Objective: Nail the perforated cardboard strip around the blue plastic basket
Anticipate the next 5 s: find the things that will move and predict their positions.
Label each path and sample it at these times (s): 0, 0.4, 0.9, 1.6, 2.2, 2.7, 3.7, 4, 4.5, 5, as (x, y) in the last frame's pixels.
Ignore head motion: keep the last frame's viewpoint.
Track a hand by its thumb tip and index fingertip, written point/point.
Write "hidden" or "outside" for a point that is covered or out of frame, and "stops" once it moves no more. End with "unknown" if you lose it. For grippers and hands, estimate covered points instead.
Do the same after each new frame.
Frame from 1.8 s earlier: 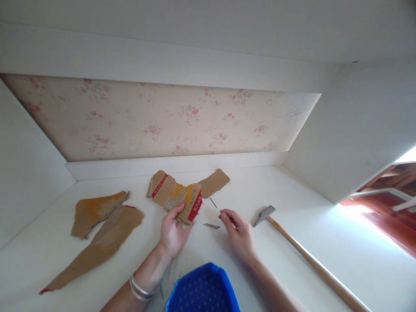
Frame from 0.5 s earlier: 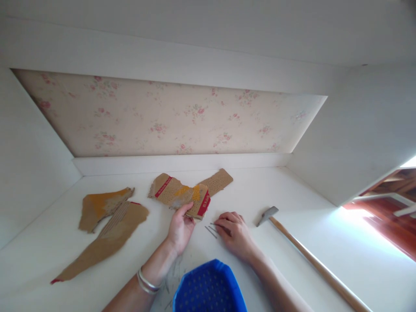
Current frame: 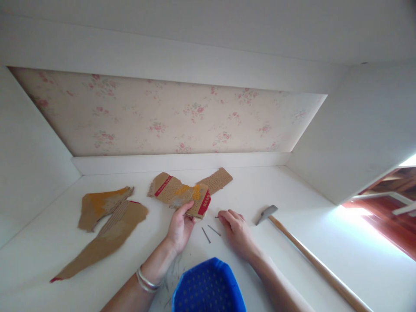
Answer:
perforated cardboard strip with red bands: (181, 194) (181, 194) (183, 194) (189, 196) (200, 199) (202, 201) (185, 190) (183, 196) (192, 212) (181, 204)
left hand: (194, 202)/(197, 199) (195, 202)/(199, 199) (204, 207)/(204, 202) (208, 211)/(209, 203) (210, 214)/(212, 205) (212, 215)/(215, 209) (211, 212)/(209, 203) (213, 219)/(213, 210) (214, 224)/(215, 218) unknown
right hand: (222, 218)/(217, 221) (220, 222)/(217, 228) (215, 231)/(212, 236) (224, 219)/(218, 212) (220, 223)/(216, 228) (218, 225)/(212, 232) (223, 218)/(221, 212) (219, 217)/(218, 212) (221, 216)/(217, 214) (232, 218)/(228, 216)

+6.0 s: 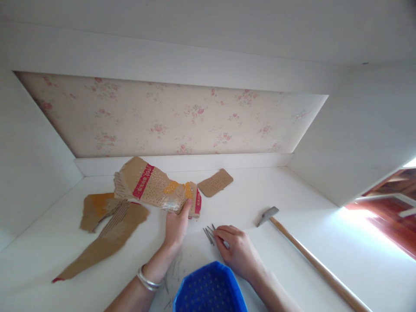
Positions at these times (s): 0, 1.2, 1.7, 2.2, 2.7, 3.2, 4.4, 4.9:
perforated cardboard strip with red bands: (160, 189) (203, 204) (202, 204) (197, 201) (178, 197) (181, 196) (188, 217) (229, 277)
steel nail: hidden hidden hidden (239, 210) (215, 228) (217, 229) hidden hidden
left hand: (189, 199)/(186, 195) (213, 223)/(215, 215) (214, 223)/(217, 211) (208, 214)/(208, 206) (192, 203)/(192, 199) (194, 204)/(195, 198) (199, 236)/(203, 228) unknown
right hand: (217, 233)/(211, 239) (226, 223)/(220, 230) (225, 223)/(221, 213) (241, 214)/(236, 211) (227, 236)/(212, 233) (221, 232)/(213, 227) (252, 219)/(238, 215) (267, 268)/(254, 251)

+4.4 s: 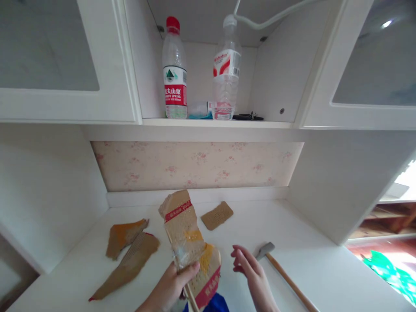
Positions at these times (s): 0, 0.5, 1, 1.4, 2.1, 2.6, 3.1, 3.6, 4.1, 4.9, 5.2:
perforated cardboard strip with red bands: (192, 247) (219, 299) outside outside outside outside outside outside (205, 311) stops
steel nail: hidden hidden hidden hidden hidden (216, 239) (248, 272) (232, 303) hidden hidden hidden
right hand: (239, 252)/(231, 249) (247, 292)/(239, 279) (240, 304)/(228, 297) (228, 261)/(226, 265) unknown

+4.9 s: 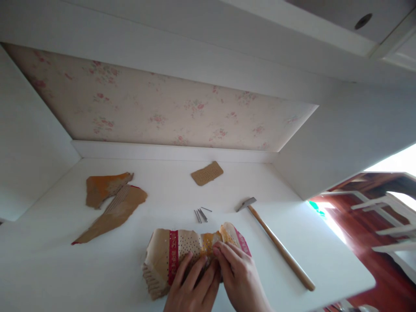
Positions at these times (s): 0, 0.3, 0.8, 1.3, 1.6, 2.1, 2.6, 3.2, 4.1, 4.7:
perforated cardboard strip with red bands: (196, 251) (197, 253) (198, 256) (199, 261) (201, 261) (203, 260) (198, 262) (198, 259) (202, 260) (202, 260)
left hand: (211, 284)/(221, 272) (215, 283)/(219, 267) (200, 254)/(209, 240) (165, 254)/(163, 233) (168, 258)/(166, 239) (178, 260)/(180, 243) (213, 258)/(218, 241) (207, 253)/(217, 239) (216, 248)/(221, 246) (215, 247)/(218, 245)
right hand: (218, 249)/(211, 256) (217, 249)/(211, 260) (217, 249)/(214, 260) (238, 240)/(232, 241) (246, 244)/(240, 251) (246, 249)/(240, 251) (222, 247)/(215, 254) (219, 248)/(213, 259) (254, 235)/(249, 230) (259, 225)/(258, 225)

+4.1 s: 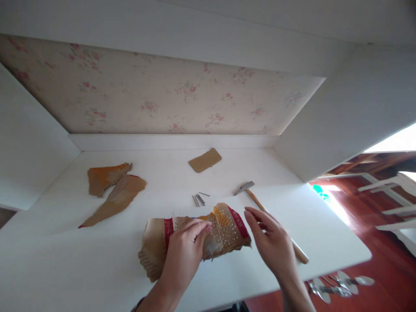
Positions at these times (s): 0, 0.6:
right hand: (246, 215)/(242, 211) (256, 207)/(255, 207)

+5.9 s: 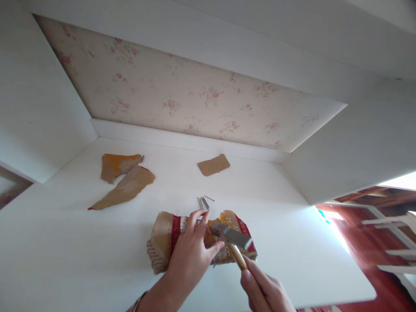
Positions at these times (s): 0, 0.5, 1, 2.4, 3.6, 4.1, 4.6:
wooden-handled hammer: hidden hidden (262, 264) (268, 255) stops
steel nail: (209, 198) (209, 198) (209, 198) (209, 198) (239, 187) (224, 229) (217, 231)
left hand: (214, 240)/(211, 213) (215, 240)/(211, 213) (216, 240)/(211, 216) (218, 255)/(221, 247) (220, 255)/(219, 259) (218, 256)/(218, 260) (215, 253)/(213, 266)

